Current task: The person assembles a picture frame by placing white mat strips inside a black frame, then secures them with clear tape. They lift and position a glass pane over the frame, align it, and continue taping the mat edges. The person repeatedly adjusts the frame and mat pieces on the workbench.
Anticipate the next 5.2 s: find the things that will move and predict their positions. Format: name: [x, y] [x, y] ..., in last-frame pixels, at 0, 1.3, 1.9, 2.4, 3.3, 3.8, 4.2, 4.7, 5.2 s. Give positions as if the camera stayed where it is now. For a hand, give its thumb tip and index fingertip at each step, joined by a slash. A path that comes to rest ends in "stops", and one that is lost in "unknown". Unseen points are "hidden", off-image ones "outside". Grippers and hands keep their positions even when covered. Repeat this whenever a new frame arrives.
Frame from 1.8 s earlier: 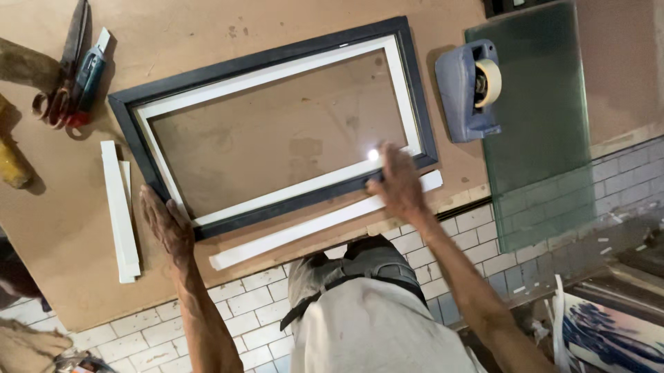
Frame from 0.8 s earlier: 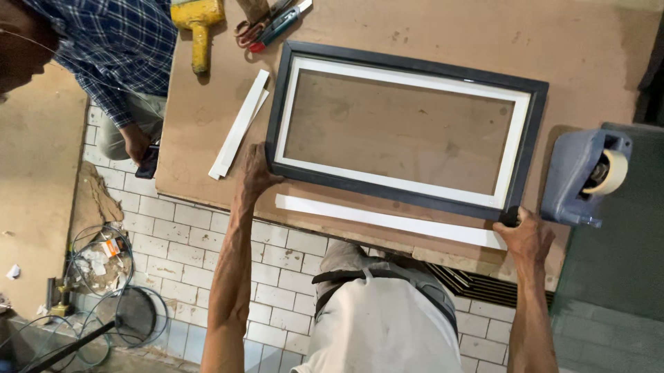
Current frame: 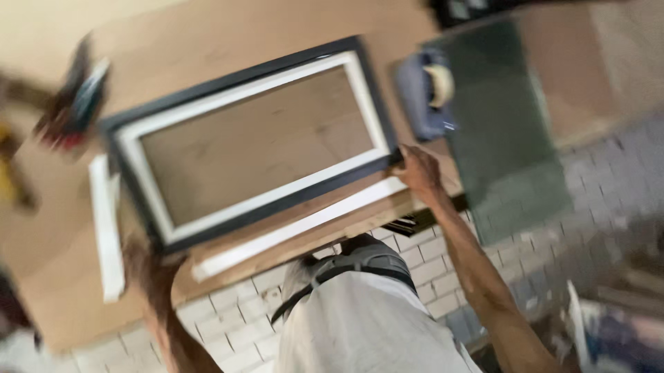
long white mat strip: [301, 227] [305, 226] [281, 169] [261, 147] [228, 93] stops
left hand: [190, 246]/[135, 229] [323, 228]/[320, 214] [222, 195]/[208, 182] [196, 179]/[181, 170] [181, 134]/[132, 124] [183, 131]/[137, 120] [168, 126]/[119, 116] [159, 132]/[117, 123] [162, 135]/[121, 126]
right hand: [393, 169]/[401, 147] [403, 198]/[400, 186] [373, 131]/[373, 122] [369, 128]/[372, 109] [337, 90]/[344, 60] [338, 94]/[344, 65] [332, 86]/[341, 57] [339, 83]/[350, 51] [340, 83]/[352, 51]

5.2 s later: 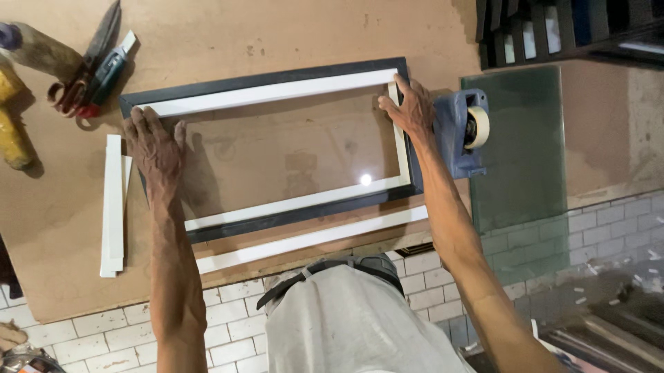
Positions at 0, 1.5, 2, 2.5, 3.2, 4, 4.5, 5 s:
long white mat strip: [313, 238] [309, 248] [289, 198] [293, 205] [297, 194] [292, 205] stops
short white mat strip: [113, 204] [113, 204] [113, 204] [113, 204] [104, 194] [173, 181] [285, 221] [309, 209]
short white mat strip: hidden hidden hidden hidden hidden [181, 175] [288, 216] [308, 205]
left hand: [185, 120]/[144, 103] [277, 253]/[272, 243] [229, 221]/[214, 209] [211, 233]/[197, 231] [128, 232]/[102, 231] [194, 241]/[199, 241] [286, 224]/[289, 207] [299, 209]/[305, 206]
right hand: [376, 99]/[394, 69] [409, 231]/[409, 218] [382, 187]/[379, 172] [413, 188]/[414, 176] [391, 192]/[393, 176] [257, 227]/[259, 201] [292, 248]/[298, 231] [321, 226]/[321, 224]

